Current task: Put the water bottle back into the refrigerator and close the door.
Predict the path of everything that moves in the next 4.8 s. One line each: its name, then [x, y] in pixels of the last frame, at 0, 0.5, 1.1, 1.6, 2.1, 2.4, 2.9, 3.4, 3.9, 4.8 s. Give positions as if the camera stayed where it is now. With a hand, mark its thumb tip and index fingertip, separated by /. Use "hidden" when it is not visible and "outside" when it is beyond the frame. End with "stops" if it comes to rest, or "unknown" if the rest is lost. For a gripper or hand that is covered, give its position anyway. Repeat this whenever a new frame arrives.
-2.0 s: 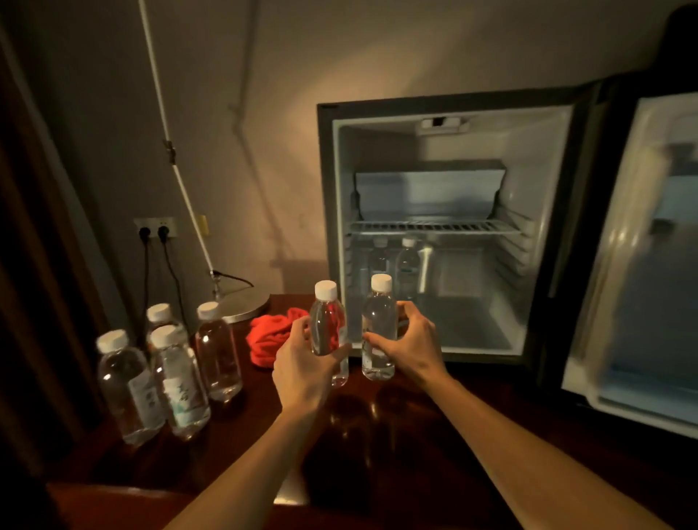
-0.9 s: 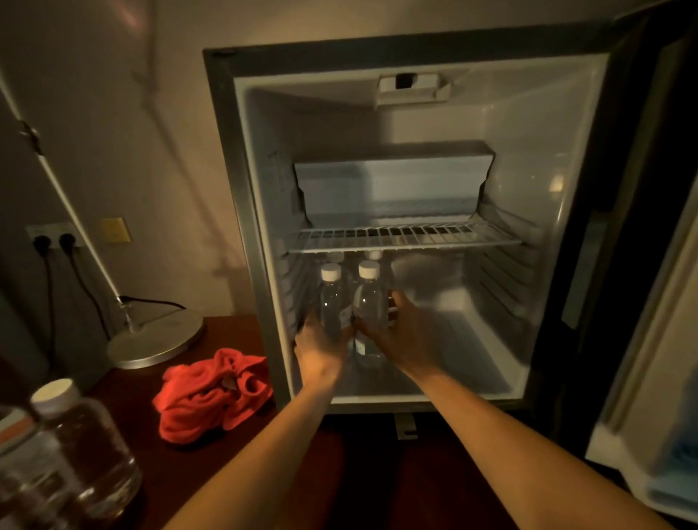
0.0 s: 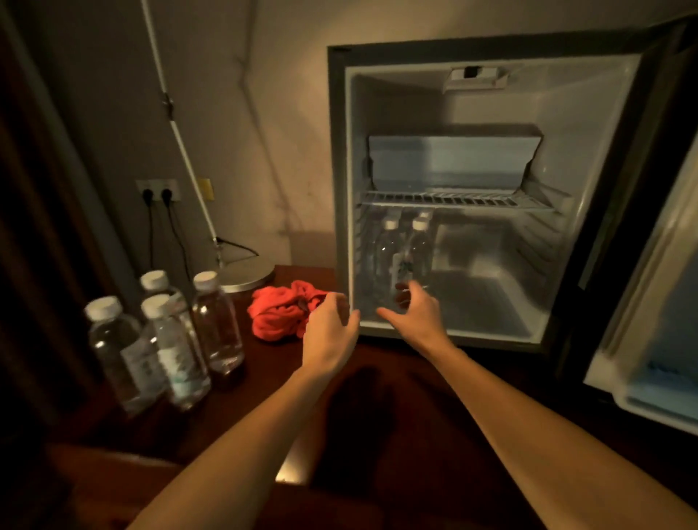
clear water bottle with white cap: [174, 352] [174, 352] [181, 335] [292, 312] [435, 269] [458, 258] [454, 248] [455, 236] stops
clear water bottle with white cap: [218, 323] [218, 323] [222, 318] [340, 299] [481, 266] [494, 256] [486, 248] [483, 243] stops
clear water bottle with white cap: [124, 355] [124, 355] [124, 355] [124, 355] [124, 355] [124, 355] [124, 355] [124, 355] [124, 355] [136, 342]
clear water bottle with red-striped label: [166, 303] [166, 303] [166, 303] [166, 303] [166, 303] [166, 303] [166, 303] [166, 303] [166, 303] [173, 315]
left hand: [358, 312]/[348, 304] [190, 362]/[159, 347] [204, 340]/[159, 322] [318, 315]/[282, 293] [453, 284]/[424, 249] [473, 271]/[450, 247] [461, 266]/[435, 237] [461, 286]/[449, 258] [310, 335]/[306, 329] [157, 358]/[123, 333]
right hand: [375, 311]/[394, 291] [230, 351]/[248, 317] [201, 325]/[227, 302] [321, 298]/[352, 281] [460, 265]/[488, 252] [475, 256]/[497, 244] [471, 248]/[491, 234] [463, 285]/[477, 278] [340, 332]/[356, 312] [154, 328]/[179, 294]

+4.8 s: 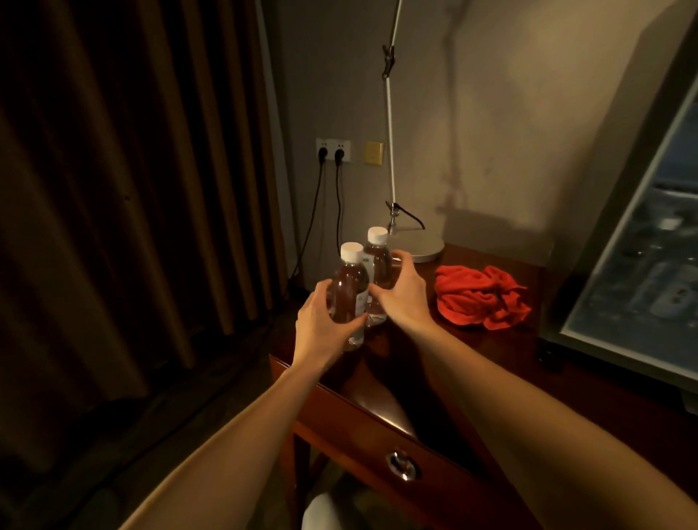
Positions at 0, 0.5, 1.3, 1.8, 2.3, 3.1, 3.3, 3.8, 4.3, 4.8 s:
clear water bottle with white cap: [350, 295] [431, 299] outside outside stops
clear water bottle with red-striped label: [377, 276] [480, 295] outside outside outside stops
left hand: [368, 316]/[341, 284] [455, 322]/[423, 290] outside outside outside outside outside unknown
right hand: [363, 285]/[386, 257] [467, 302]/[501, 278] outside outside outside outside outside unknown

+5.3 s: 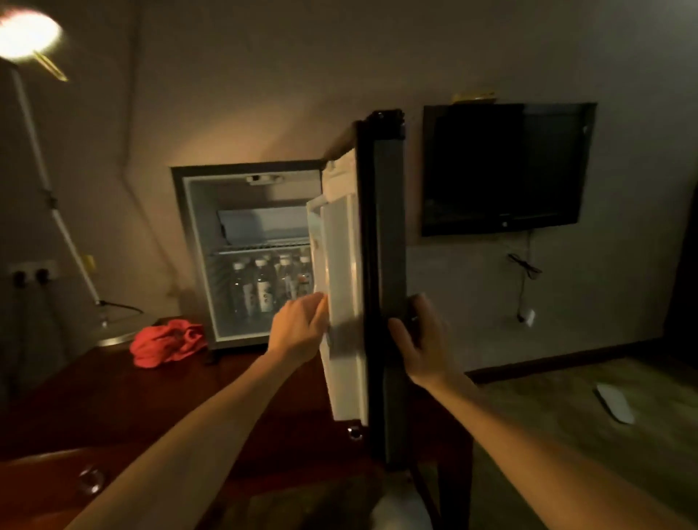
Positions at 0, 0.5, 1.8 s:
mini refrigerator door: [354, 279] [293, 272] [313, 256]
left hand: [330, 295]/[320, 322] [174, 333]/[173, 336] [221, 341]/[217, 309]
right hand: [393, 313]/[397, 317] [218, 337]/[224, 320] [240, 319]/[242, 292]

